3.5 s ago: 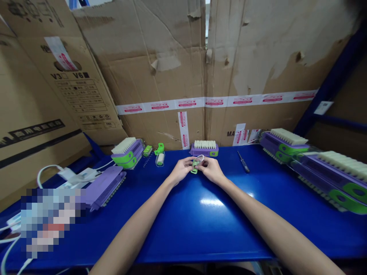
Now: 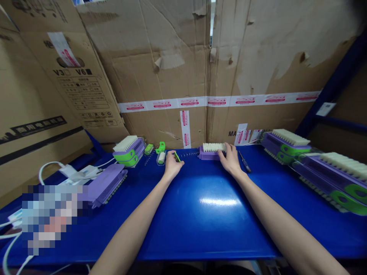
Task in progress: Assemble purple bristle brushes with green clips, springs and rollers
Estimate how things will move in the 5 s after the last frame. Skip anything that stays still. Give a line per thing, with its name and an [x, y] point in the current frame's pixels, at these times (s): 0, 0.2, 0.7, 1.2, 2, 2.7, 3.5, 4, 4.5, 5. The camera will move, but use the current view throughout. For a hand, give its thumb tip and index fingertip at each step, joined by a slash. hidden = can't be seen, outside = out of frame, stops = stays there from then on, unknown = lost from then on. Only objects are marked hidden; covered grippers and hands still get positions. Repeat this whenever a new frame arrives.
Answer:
purple bristle brush: [213, 151] [212, 151] [204, 156] [202, 158] stops
right hand: [219, 150]/[223, 142] [220, 152]/[222, 143] [214, 156]/[214, 146] [213, 159]/[210, 146] [212, 160]/[209, 147] [211, 159]/[210, 146] [211, 159]/[210, 146] [211, 159]/[210, 146] [206, 166]/[210, 147] [207, 166]/[209, 146]

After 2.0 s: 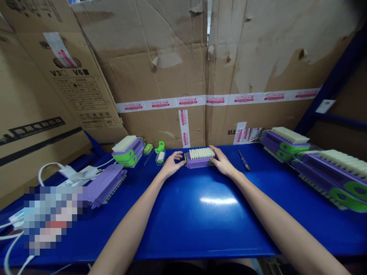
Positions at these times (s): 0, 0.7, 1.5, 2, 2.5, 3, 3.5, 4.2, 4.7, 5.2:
purple bristle brush: [201, 157] [200, 157] [200, 157] [200, 158] [200, 158] [201, 158] [205, 156] [209, 151] [208, 152] [206, 154]
small white and green roller: [161, 157] [161, 157] [161, 157] [161, 157] [161, 157] [161, 157] [161, 157] [175, 152] [166, 155] [167, 153]
clear plastic cover: [160, 161] [160, 161] [160, 161] [160, 161] [160, 161] [160, 161] [160, 161] [174, 157] [168, 155] hidden
left hand: [185, 162]/[183, 153] [183, 164]/[186, 152] [185, 160]/[184, 155] [185, 161]/[185, 155] [185, 161]/[185, 155] [185, 162]/[187, 155] [180, 156]/[181, 150] [172, 150]/[168, 148] [172, 154]/[167, 154] [171, 151]/[166, 150]
right hand: [211, 158]/[208, 146] [210, 158]/[209, 145] [210, 158]/[208, 145] [210, 158]/[209, 145] [205, 165]/[208, 145] [206, 165]/[208, 145] [210, 162]/[213, 143] [214, 156]/[219, 141] [212, 158]/[218, 141] [212, 162]/[217, 138]

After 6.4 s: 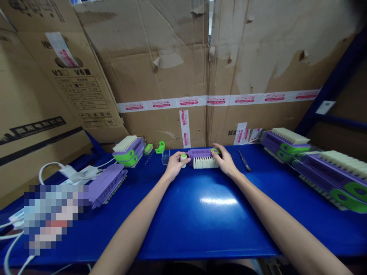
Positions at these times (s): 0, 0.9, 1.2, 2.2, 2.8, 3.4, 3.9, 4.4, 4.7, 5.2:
left hand: [191, 159]/[186, 155] [182, 152]/[179, 153] [181, 151]/[178, 153] [183, 152]/[179, 152] [188, 157]/[184, 150] [182, 154]/[178, 152] [185, 158]/[183, 151] [186, 158]/[184, 151] [188, 159]/[187, 151] [183, 149]/[187, 151]
right hand: [212, 152]/[212, 144] [213, 151]/[213, 144] [222, 146]/[217, 144] [222, 144]/[215, 144] [212, 151]/[212, 145] stops

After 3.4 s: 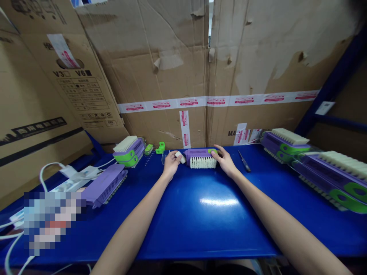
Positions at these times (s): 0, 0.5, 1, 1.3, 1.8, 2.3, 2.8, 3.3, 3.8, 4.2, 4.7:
purple bristle brush: [201, 158] [201, 158] [201, 158] [202, 158] [202, 157] [201, 158] [201, 157] [208, 153] [207, 154] [205, 156] [201, 158]
small white and green roller: [181, 157] [182, 157] [182, 158] [184, 159] [183, 158] [183, 159] [185, 156] [192, 150] [191, 154] [188, 156] [183, 159]
clear plastic cover: [163, 159] [163, 159] [163, 159] [163, 159] [163, 159] [163, 159] [163, 159] [166, 157] [168, 155] [174, 156] [178, 160]
left hand: [183, 155]/[179, 152] [185, 158]/[183, 151] [186, 159]/[184, 151] [188, 160]/[187, 151] [183, 149]/[187, 151] [183, 151]/[187, 154] [183, 149]/[188, 153] [170, 144]/[172, 155] [170, 154]/[162, 153] [174, 157]/[171, 151] [178, 163]/[176, 152]
right hand: [211, 151]/[212, 145] [211, 152]/[212, 145] [212, 151]/[213, 145] [212, 150]/[213, 145] [213, 150]/[214, 144] [213, 150]/[214, 145] [213, 150]/[214, 145] [220, 147]/[223, 143] [219, 148]/[222, 144] [216, 149]/[218, 144] [212, 151]/[214, 146]

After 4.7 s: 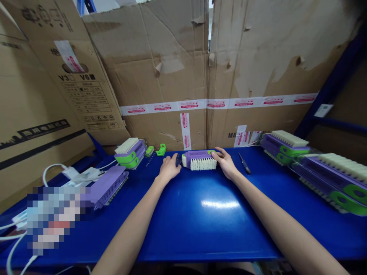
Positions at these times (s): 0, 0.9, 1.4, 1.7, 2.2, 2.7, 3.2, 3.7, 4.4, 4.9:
clear plastic cover: [178, 161] [184, 158] [186, 159] [187, 158] [185, 158] [184, 159] [186, 161] [187, 161] [187, 159] [186, 158]
left hand: [178, 165]/[177, 153] [184, 166]/[185, 150] [188, 168]/[188, 151] [187, 167]/[188, 149] [186, 165]/[183, 149] [188, 165]/[185, 151] [190, 167]/[190, 155] [192, 166]/[189, 154] [191, 165]/[188, 153] [189, 164]/[186, 152]

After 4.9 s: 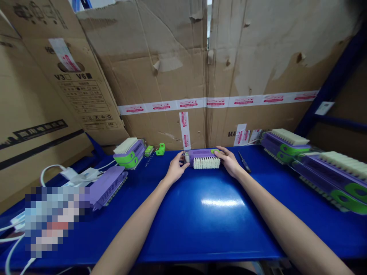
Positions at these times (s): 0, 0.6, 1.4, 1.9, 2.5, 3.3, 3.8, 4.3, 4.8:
left hand: [189, 163]/[186, 151] [186, 162]/[181, 153] [187, 162]/[183, 153] [165, 155]/[166, 148] [159, 158]/[153, 150] [158, 161]/[153, 156] [155, 161]/[153, 156] stops

